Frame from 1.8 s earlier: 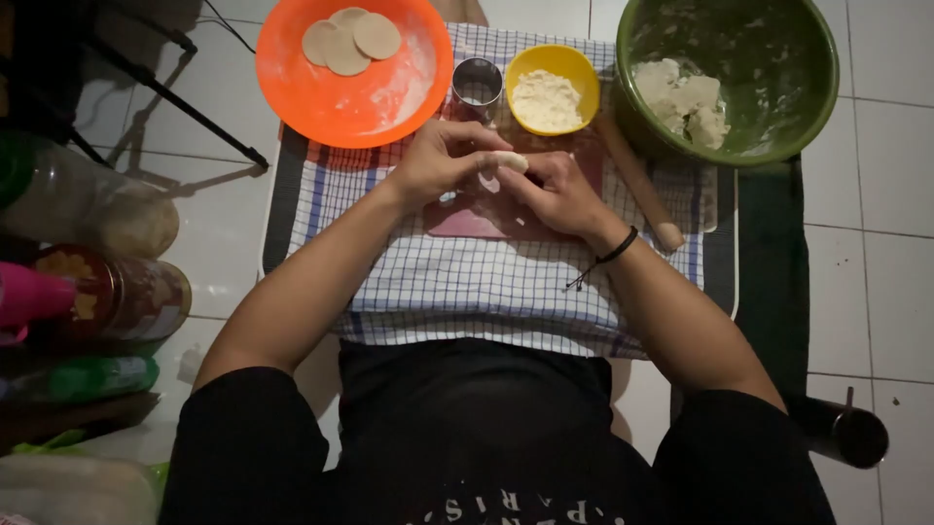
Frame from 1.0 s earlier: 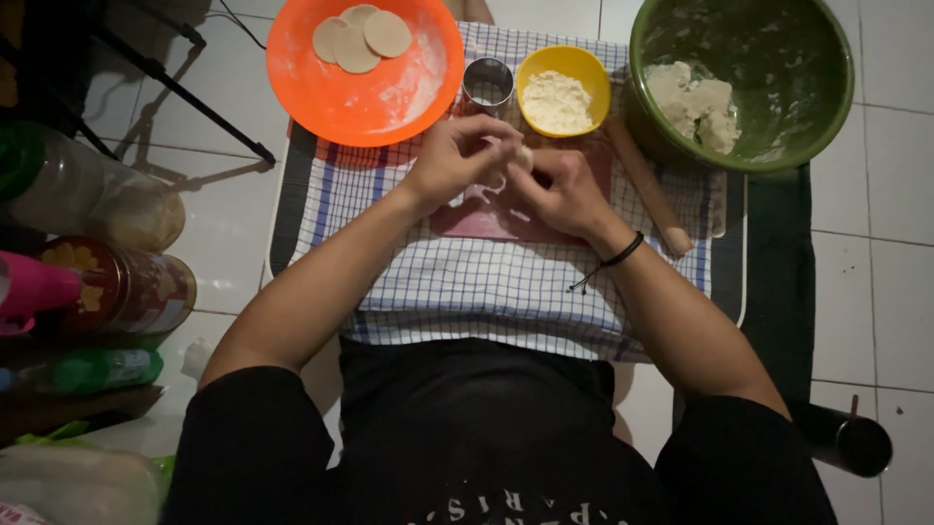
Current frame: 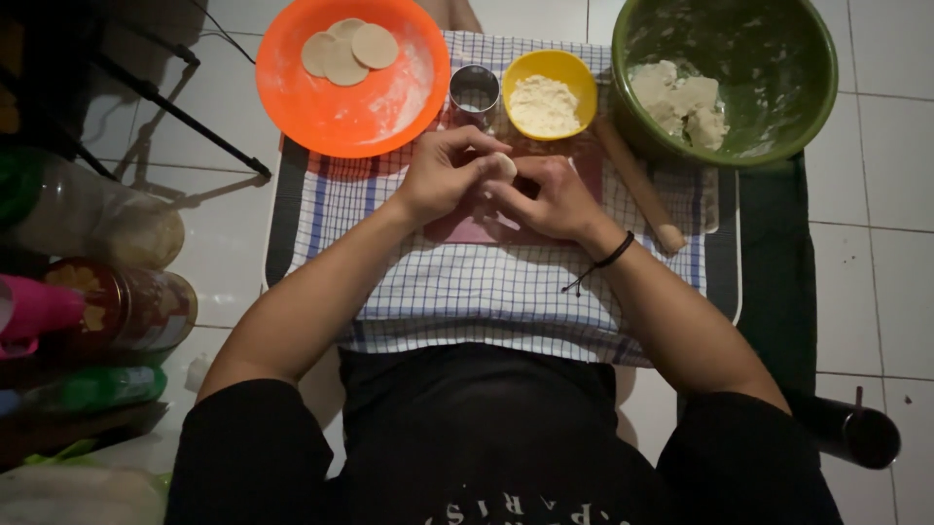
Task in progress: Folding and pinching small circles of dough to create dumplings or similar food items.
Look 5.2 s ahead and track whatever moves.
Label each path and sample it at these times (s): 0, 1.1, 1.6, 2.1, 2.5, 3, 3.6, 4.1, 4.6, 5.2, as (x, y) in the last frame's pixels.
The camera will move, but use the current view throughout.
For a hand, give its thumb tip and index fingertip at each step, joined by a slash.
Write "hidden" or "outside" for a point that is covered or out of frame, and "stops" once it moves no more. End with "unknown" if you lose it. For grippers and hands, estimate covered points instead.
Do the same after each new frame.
small pale dough piece: (502, 166) (504, 145) (509, 140) (506, 147) (506, 143) (504, 155) (505, 162) (507, 156) stops
left hand: (500, 158)/(512, 142) (502, 136)/(503, 126) (495, 126)/(498, 132) (503, 142)/(510, 126) (498, 127)/(506, 124) (505, 141)/(505, 129) (507, 157)/(515, 138) (503, 141)/(507, 134) (506, 137)/(507, 134) (507, 145)/(516, 126)
right hand: (485, 184)/(511, 197) (496, 160)/(511, 177) (498, 151)/(501, 169) (505, 148)/(512, 178) (502, 152)/(515, 176) (491, 170)/(511, 188) (493, 170)/(508, 190) (495, 167)/(512, 191) (487, 179)/(514, 191) (493, 170)/(513, 190)

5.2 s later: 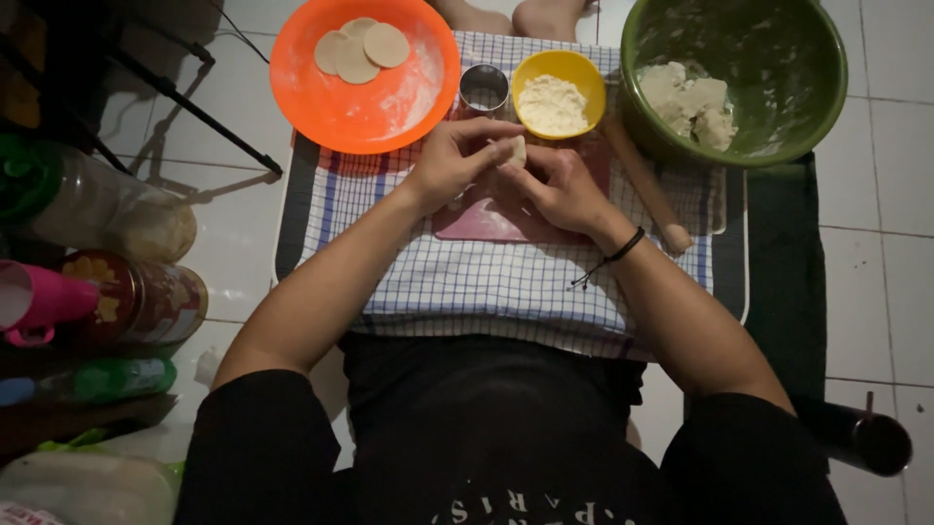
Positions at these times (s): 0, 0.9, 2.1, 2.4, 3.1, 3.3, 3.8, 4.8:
left hand: (514, 141)/(524, 123) (518, 149)/(525, 135) (511, 132)/(512, 123) (518, 137)/(519, 130) (511, 134)/(518, 136) (519, 145)/(522, 147) (518, 134)/(523, 137) (521, 148)/(522, 146)

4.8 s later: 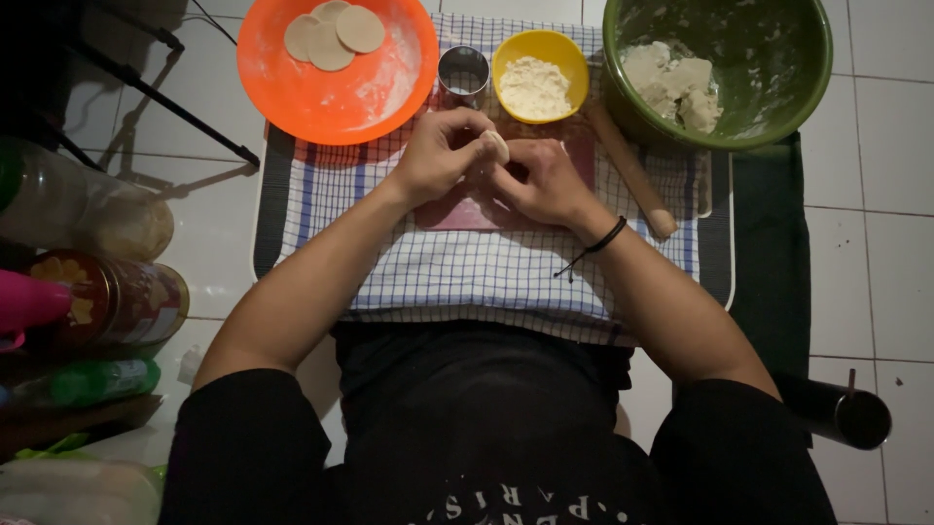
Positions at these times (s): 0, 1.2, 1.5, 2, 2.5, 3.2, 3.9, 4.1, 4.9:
left hand: (503, 136)/(504, 133) (497, 127)/(498, 125) (497, 134)/(499, 130) (488, 119)/(495, 118) (494, 130)/(496, 131) (502, 142)/(507, 125) stops
right hand: (481, 166)/(504, 182) (487, 157)/(506, 184) (481, 162)/(502, 187) (487, 147)/(507, 174) (479, 161)/(499, 178) stops

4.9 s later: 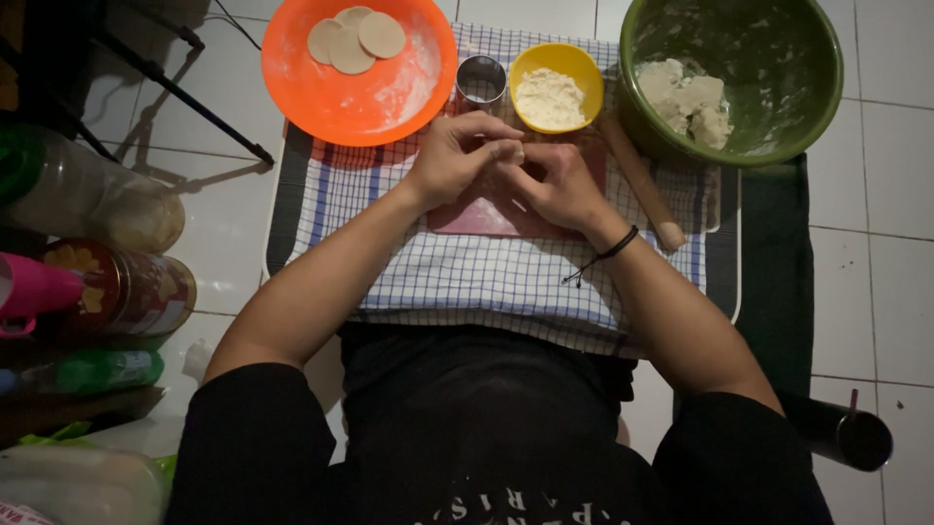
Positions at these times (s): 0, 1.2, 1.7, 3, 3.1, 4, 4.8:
left hand: (516, 146)/(521, 133) (518, 142)/(530, 118) (521, 141)/(532, 119) (502, 133)/(504, 131) (502, 127)/(504, 130) (509, 130)/(520, 109) (517, 139)/(522, 127)

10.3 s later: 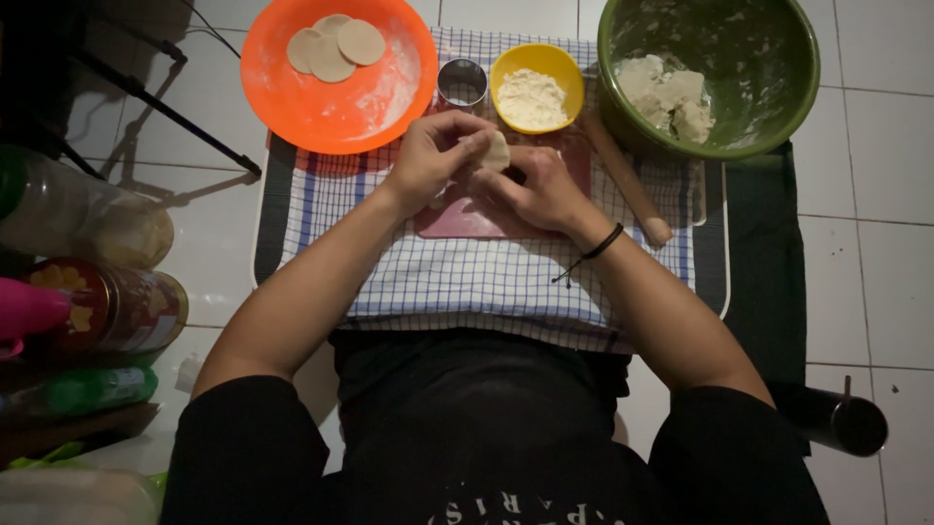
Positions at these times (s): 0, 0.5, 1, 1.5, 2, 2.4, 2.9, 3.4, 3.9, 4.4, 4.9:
small pale dough piece: (493, 150) (493, 147) (499, 144) (497, 132) (491, 149) (488, 137) (491, 147) (485, 158) (496, 145) (498, 149) (496, 155)
left hand: (491, 134)/(496, 124) (484, 128)/(492, 115) (490, 132)/(495, 126) (485, 133)/(484, 119) (486, 131)/(486, 123) (487, 135)/(482, 109) (485, 133)/(488, 127) (489, 146)/(495, 130) (489, 142)/(491, 119) (494, 140)/(497, 124) (495, 138)/(500, 130)
right hand: (475, 173)/(500, 182) (484, 163)/(501, 180) (479, 149)/(500, 174) (490, 148)/(503, 166) (482, 165)/(503, 175) (501, 147)/(497, 155) (493, 150)/(492, 163) (497, 149)/(495, 157) (488, 156)/(505, 174) (486, 158)/(508, 181) (473, 173)/(500, 183)

